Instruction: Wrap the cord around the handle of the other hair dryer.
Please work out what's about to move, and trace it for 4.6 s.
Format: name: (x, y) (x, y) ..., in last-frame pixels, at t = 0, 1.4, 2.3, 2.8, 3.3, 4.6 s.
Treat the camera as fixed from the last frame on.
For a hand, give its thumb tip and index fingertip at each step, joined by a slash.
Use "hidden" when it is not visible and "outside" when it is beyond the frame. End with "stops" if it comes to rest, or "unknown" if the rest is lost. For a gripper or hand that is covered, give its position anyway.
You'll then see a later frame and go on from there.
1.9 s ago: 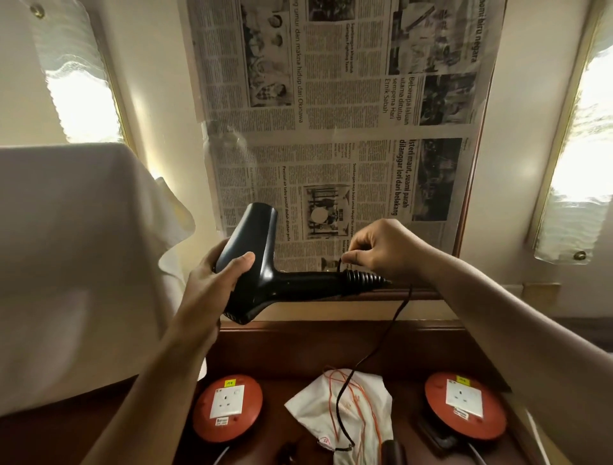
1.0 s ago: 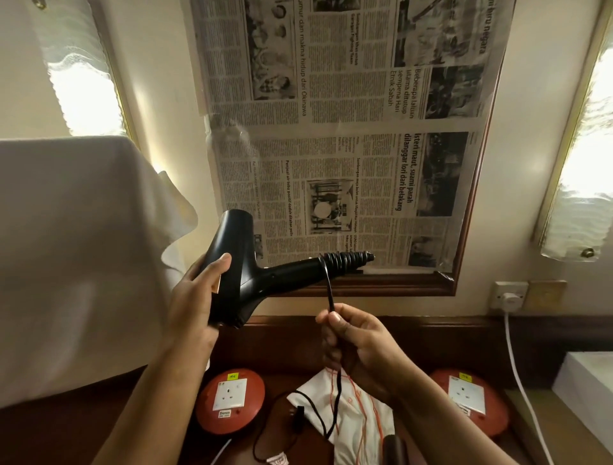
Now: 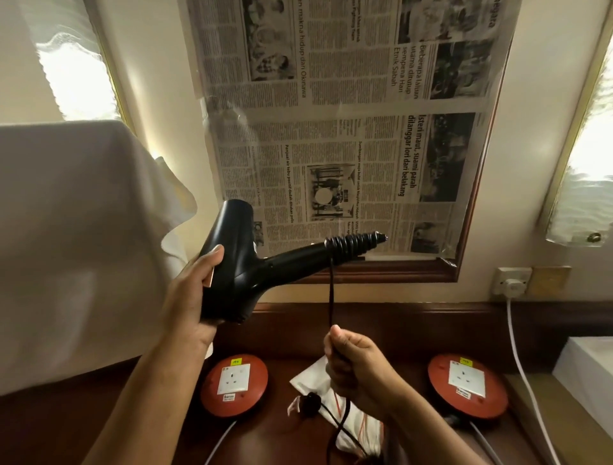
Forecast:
black hair dryer with cord: (253, 270) (254, 291) (249, 292) (251, 292) (258, 307) (265, 302)
left hand: (224, 249)/(225, 245) (237, 269)/(223, 254) (221, 269)/(222, 263) (220, 272)/(230, 261) (232, 286)/(238, 265) (248, 283)/(237, 272)
right hand: (331, 327)/(329, 356) (340, 300)/(326, 291) (324, 338)/(310, 357) (325, 326)/(320, 347) (339, 288)/(342, 295) (335, 327)/(330, 359)

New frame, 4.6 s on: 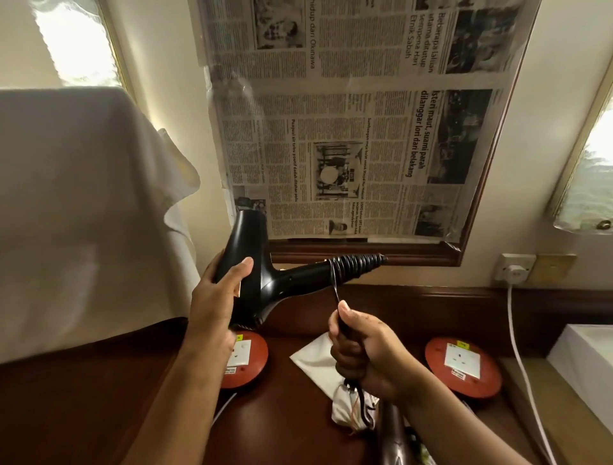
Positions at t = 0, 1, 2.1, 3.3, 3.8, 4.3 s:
black hair dryer with cord: (268, 277) (257, 266) (272, 291) (256, 258) (257, 257) (262, 271)
left hand: (252, 257)/(241, 247) (235, 246)/(231, 233) (259, 267)/(248, 242) (233, 237)/(235, 229) (228, 235)/(237, 234) (235, 247)/(247, 242)
right hand: (338, 303)/(332, 333) (330, 317)/(320, 336) (341, 258)/(348, 260) (320, 301)/(308, 314) (330, 303)/(314, 315) (350, 283)/(359, 292)

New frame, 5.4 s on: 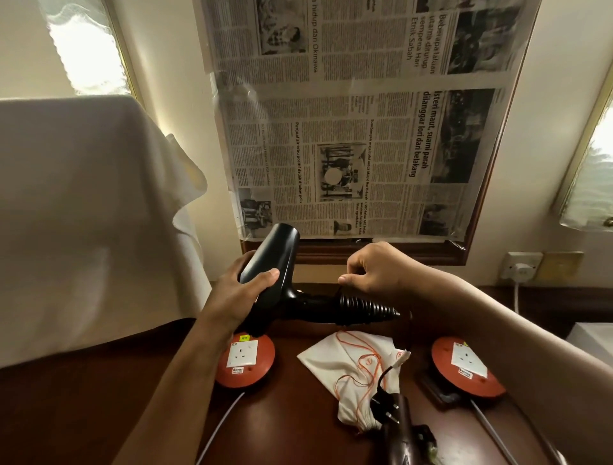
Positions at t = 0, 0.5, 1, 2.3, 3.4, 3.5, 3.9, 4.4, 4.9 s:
black hair dryer with cord: (282, 294) (277, 282) (278, 278) (274, 269) (293, 296) (292, 294) (285, 282) (289, 282) (282, 276)
left hand: (275, 267)/(260, 246) (268, 263)/(254, 250) (266, 256)/(249, 246) (251, 250)/(255, 245) (290, 272)/(270, 253) (287, 270)/(268, 254) (274, 261)/(256, 245) (275, 262)/(262, 250) (265, 251)/(255, 246)
right hand: (336, 277)/(350, 286) (351, 280)/(338, 286) (341, 303)/(332, 331) (353, 309)/(353, 338) (348, 275)/(366, 278) (347, 274)/(366, 281) (359, 289)/(345, 292) (340, 323)/(337, 330) (344, 327)/(338, 344)

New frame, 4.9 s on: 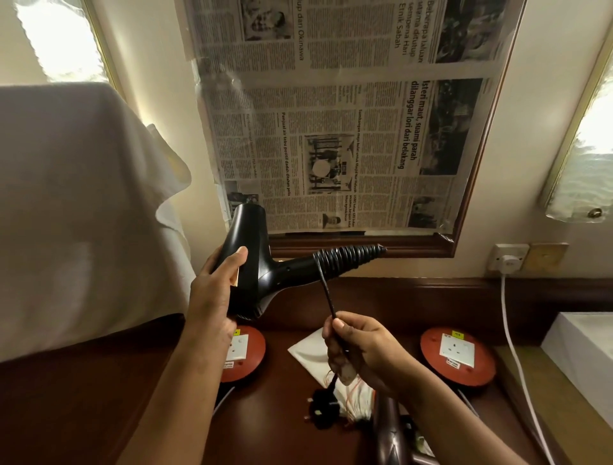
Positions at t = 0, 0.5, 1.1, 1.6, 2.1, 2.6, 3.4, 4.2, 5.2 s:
black hair dryer with cord: (266, 270) (270, 271) (268, 269) (283, 293) (280, 297) (271, 281) (268, 284) (295, 325) (292, 325)
left hand: (248, 245)/(239, 239) (250, 251)/(247, 246) (245, 247)/(250, 245) (269, 268)/(266, 246) (276, 272)/(256, 253) (264, 265)/(236, 250) (247, 265)/(249, 265) (284, 295)/(285, 289) (289, 306)/(268, 283)
right hand: (329, 321)/(323, 338) (326, 325)/(324, 354) (322, 319)/(335, 342) (357, 267)/(356, 266) (336, 266)/(347, 258) (316, 309)/(325, 316) (322, 331)/(309, 334) (348, 332)/(332, 316) (333, 310)/(336, 294)

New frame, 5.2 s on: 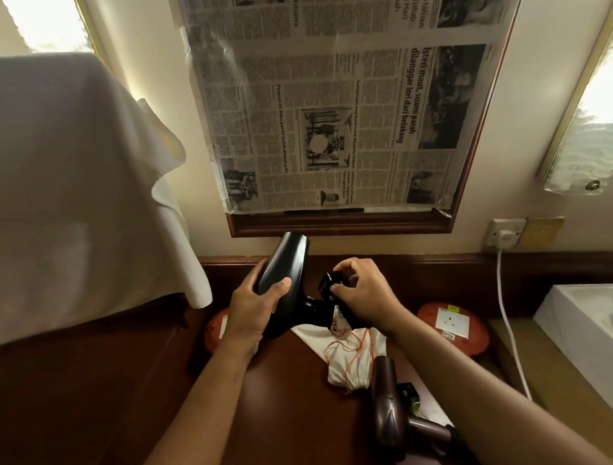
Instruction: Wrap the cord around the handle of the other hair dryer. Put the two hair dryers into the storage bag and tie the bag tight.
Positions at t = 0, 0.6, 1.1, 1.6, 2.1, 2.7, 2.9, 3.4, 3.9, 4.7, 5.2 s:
black hair dryer with cord: (292, 298) (292, 314) (282, 367) (277, 415) (276, 426) (279, 432) (279, 433) (285, 430) (280, 427) stops
white bag with orange drawstring: (349, 350) (349, 350) (349, 350) (349, 350) (349, 350) (349, 350) (349, 350) (349, 350) (349, 350) (347, 279) (324, 258)
left hand: (289, 281)/(267, 259) (286, 296)/(268, 278) (278, 349)/(265, 337) (264, 400)/(255, 385) (266, 410)/(259, 394) (268, 415)/(256, 402) (270, 416)/(257, 403) (286, 404)/(276, 382) (336, 389)/(332, 373) (347, 382)/(345, 371) (333, 354)/(318, 349)
right hand: (332, 284)/(335, 268) (318, 334)/(326, 287) (310, 383)/(310, 344) (300, 428)/(301, 386) (298, 442)/(301, 399) (298, 448)/(303, 410) (298, 447)/(308, 407) (311, 419)/(326, 397) (360, 391)/(364, 376) (355, 379)/(357, 368) (340, 353)/(349, 351)

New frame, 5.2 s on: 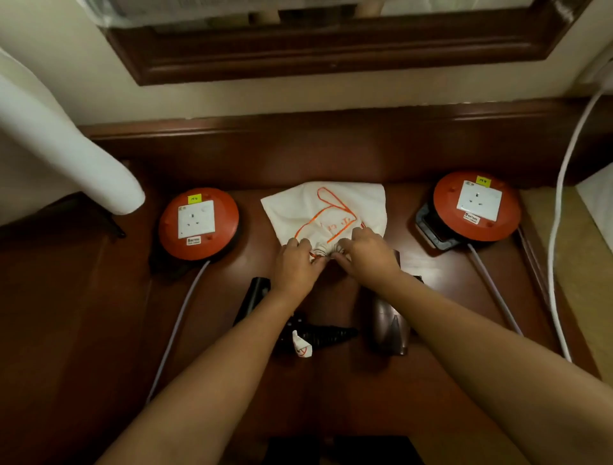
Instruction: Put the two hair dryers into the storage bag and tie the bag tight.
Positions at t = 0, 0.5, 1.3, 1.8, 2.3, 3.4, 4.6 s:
white bag with orange drawstring: (328, 215) (299, 239) (335, 239) (359, 251) (360, 218) (345, 224) (334, 243)
left hand: (326, 255)/(306, 248) (275, 237)/(254, 250) (349, 142)/(331, 145) (334, 113)/(331, 155) (361, 116)/(346, 140) (301, 122)/(292, 139) (264, 117)/(281, 161)
right hand: (335, 255)/(346, 249) (321, 217)/(323, 203) (360, 145)/(362, 147) (417, 100)/(438, 125) (377, 117)/(387, 120) (366, 110)/(357, 108) (437, 112)/(417, 121)

